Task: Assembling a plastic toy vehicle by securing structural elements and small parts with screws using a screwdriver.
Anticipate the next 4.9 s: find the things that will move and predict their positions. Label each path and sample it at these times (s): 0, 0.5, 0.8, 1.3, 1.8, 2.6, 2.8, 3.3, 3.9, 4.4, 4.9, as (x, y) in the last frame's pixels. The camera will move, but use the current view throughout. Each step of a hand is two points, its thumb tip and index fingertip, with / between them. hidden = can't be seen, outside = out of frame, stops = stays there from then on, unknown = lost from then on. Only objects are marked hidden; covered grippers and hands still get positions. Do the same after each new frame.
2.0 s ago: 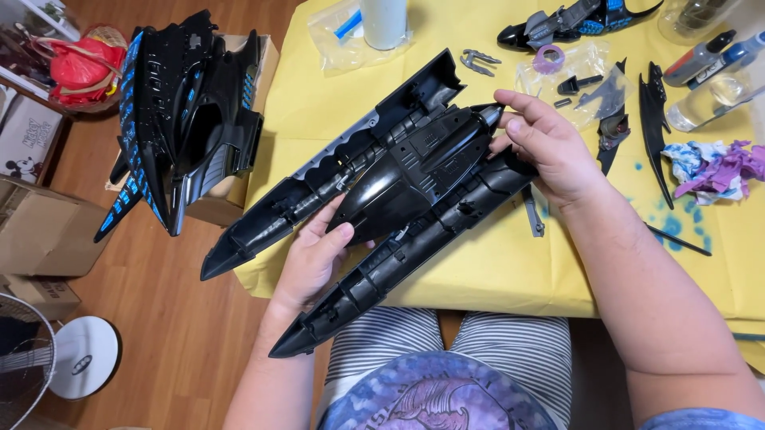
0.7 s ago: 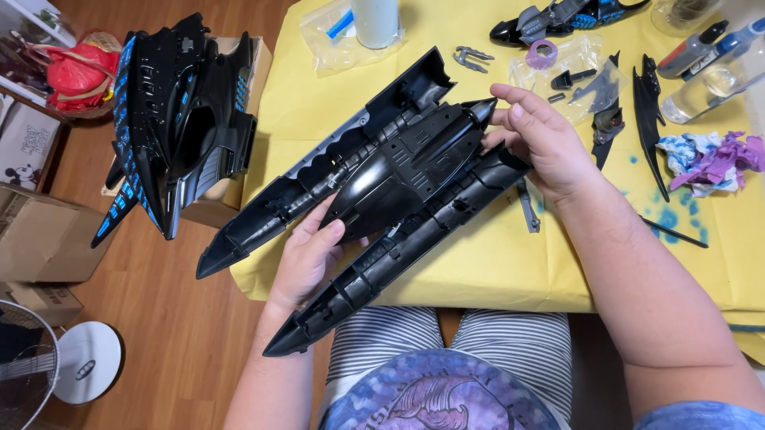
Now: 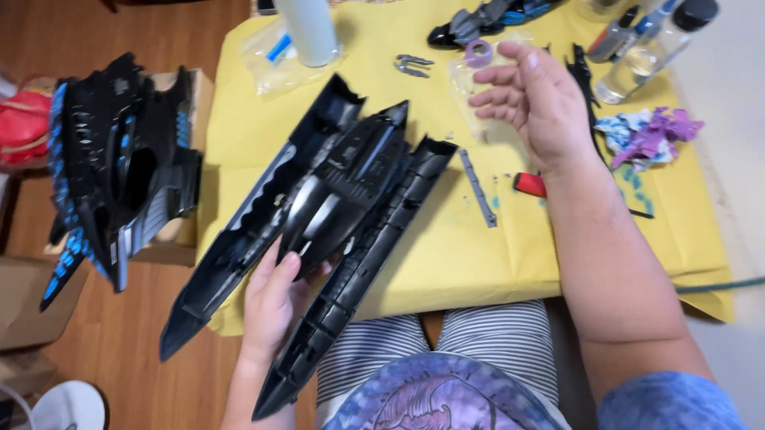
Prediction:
black twin-hull toy vehicle body: (332, 201) (321, 190) (321, 187) (323, 189) (327, 190) (323, 196) (321, 195) (317, 196) (313, 197) (322, 194) (329, 188)
small silver screw: hidden hidden hidden hidden hidden (331, 225) (311, 245) (301, 255) stops
left hand: (297, 255)/(308, 225) (288, 233)/(300, 215) (286, 235)/(297, 215) (289, 240)/(298, 212) (292, 243)/(297, 212) (306, 250)/(301, 211) (312, 251)/(304, 213) (305, 254)/(296, 214) (301, 256)/(292, 214) (309, 256)/(296, 214) (314, 257)/(300, 216)
right hand: (527, 56)/(497, 53) (484, 118)/(475, 122) (454, 158)/(451, 154) (453, 171)/(458, 167) (449, 162)/(461, 161) (335, 223)/(334, 217) (310, 242)/(308, 238) (302, 251)/(300, 247) (304, 261)/(307, 257) stops

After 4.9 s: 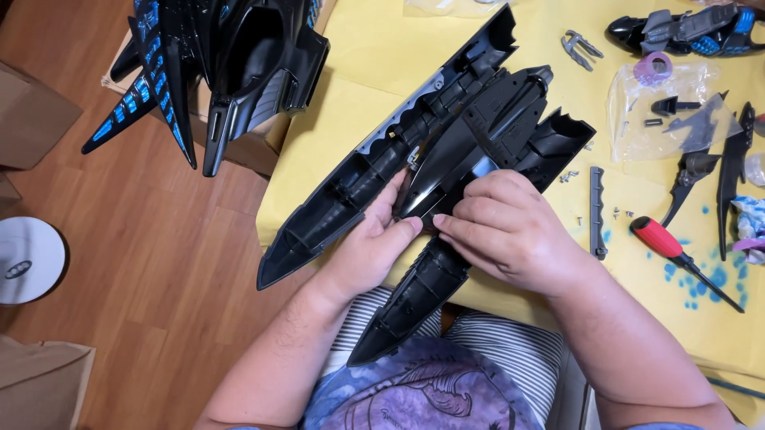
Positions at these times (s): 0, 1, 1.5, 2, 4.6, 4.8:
red-handled screwdriver: (677, 254) (677, 254) (677, 254) (677, 254) (742, 215) (566, 176)
left hand: (414, 221)/(402, 167) (409, 223)/(403, 172) (407, 219)/(406, 160) (408, 222)/(400, 163) (411, 208)/(417, 166) (412, 207)/(419, 168)
right hand: (440, 232)/(440, 225) (538, 187)/(527, 185) (573, 186)/(575, 182) (566, 173)/(572, 175) outside (624, 198)/(721, 131)

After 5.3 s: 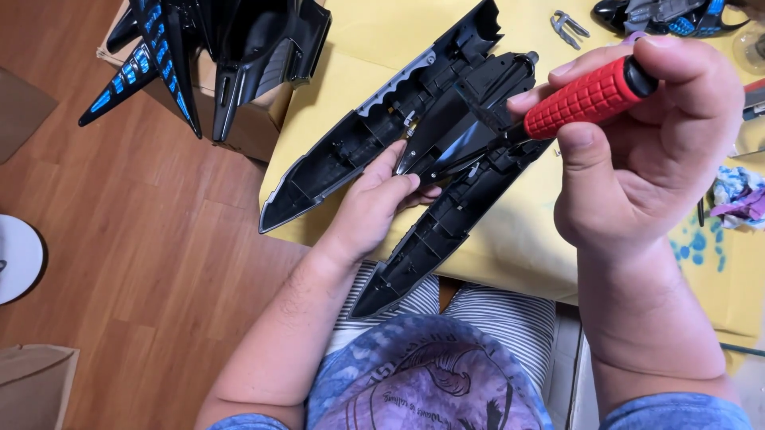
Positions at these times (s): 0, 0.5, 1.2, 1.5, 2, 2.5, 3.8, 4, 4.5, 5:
red-handled screwdriver: (538, 122) (534, 123) (552, 140) (547, 137) (523, 138) (468, 159) (536, 100) (553, 74) (514, 91) (510, 89)
left hand: (414, 176)/(425, 141) (414, 177)/(424, 140) (435, 179)/(433, 144) (435, 179)/(431, 142) (417, 170)/(424, 143) stops
right hand: (577, 121)/(646, 57) (575, 124)/(643, 64) (590, 150)/(669, 98) (583, 150)/(659, 92) (564, 150)/(590, 89) (490, 118)/(493, 100) (531, 104)/(553, 43) (567, 69)/(599, 8) (513, 91)/(533, 66) (510, 88)/(530, 65)

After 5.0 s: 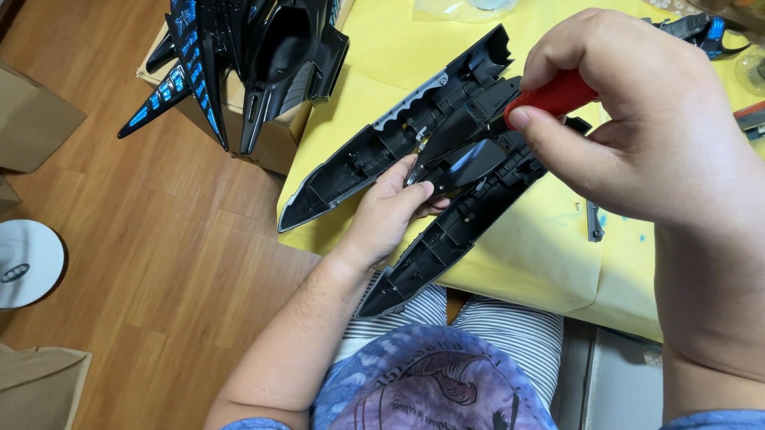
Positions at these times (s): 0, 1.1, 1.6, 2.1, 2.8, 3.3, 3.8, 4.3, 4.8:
red-handled screwdriver: (520, 109) (484, 96) (484, 85) (484, 81) (502, 83) (506, 83) (494, 92) (570, 152) (552, 156)
right hand: (519, 107)/(538, 87) (493, 102)/(474, 81) (470, 109)/(469, 58) (464, 105)/(485, 63) (462, 105)/(497, 71) (485, 106)/(493, 64) (484, 115)/(481, 73) (576, 154)/(615, 129) (552, 161)/(581, 136)

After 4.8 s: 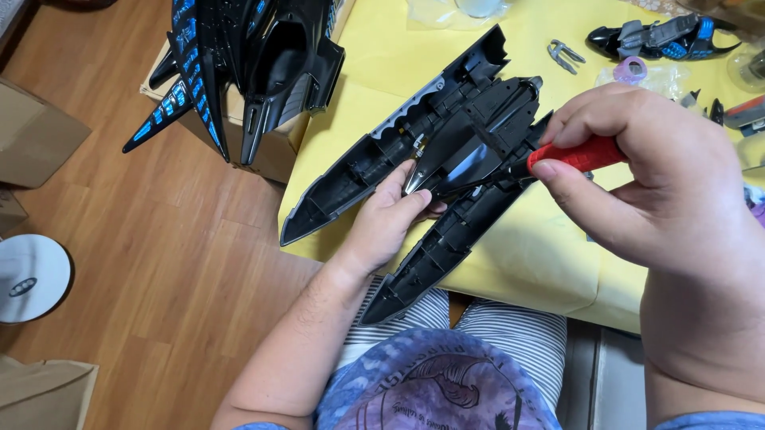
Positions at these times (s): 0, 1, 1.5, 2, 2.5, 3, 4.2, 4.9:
red-handled screwdriver: (540, 158) (513, 177) (516, 173) (516, 174) (527, 165) (610, 107) (720, 251) (710, 246)
left hand: (427, 191)/(429, 161) (426, 192)/(429, 159) (425, 191)/(428, 158) (425, 192)/(429, 160) (426, 190)/(434, 161) (424, 193)/(430, 163) (577, 296)/(594, 288) (578, 210)/(569, 210)
right hand: (541, 163)/(568, 138) (521, 183)/(514, 169) (525, 183)/(521, 168) (526, 189)/(517, 161) (528, 180)/(532, 151) (602, 110)/(663, 42) (732, 264)/outside (729, 255)/(759, 267)

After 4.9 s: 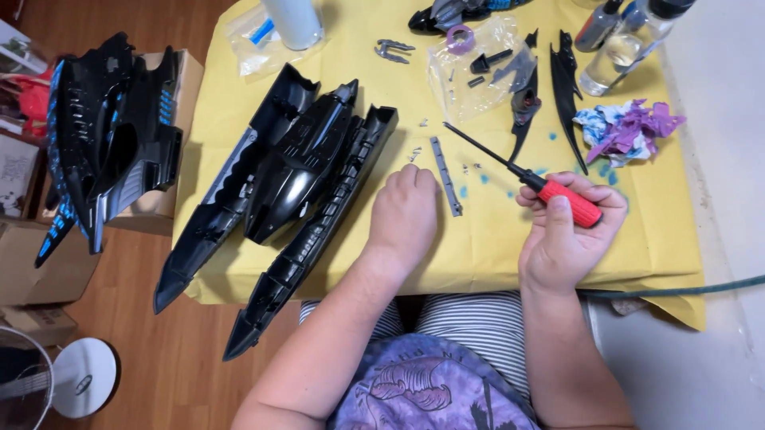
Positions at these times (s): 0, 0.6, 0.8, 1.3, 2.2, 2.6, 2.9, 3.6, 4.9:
red-handled screwdriver: (544, 189) (531, 182) (529, 181) (529, 184) stops
left hand: (432, 189)/(425, 192) (411, 204)/(425, 196) (428, 235)/(430, 236) (219, 150)/(233, 152) (264, 109)/(262, 141) (245, 129)/(257, 138) (234, 136)/(250, 149) (254, 136)/(258, 152) (257, 130)/(258, 149)
right hand: (562, 192)/(593, 195) (541, 190)/(572, 189) (543, 186)/(573, 188) (542, 192)/(567, 186) stops

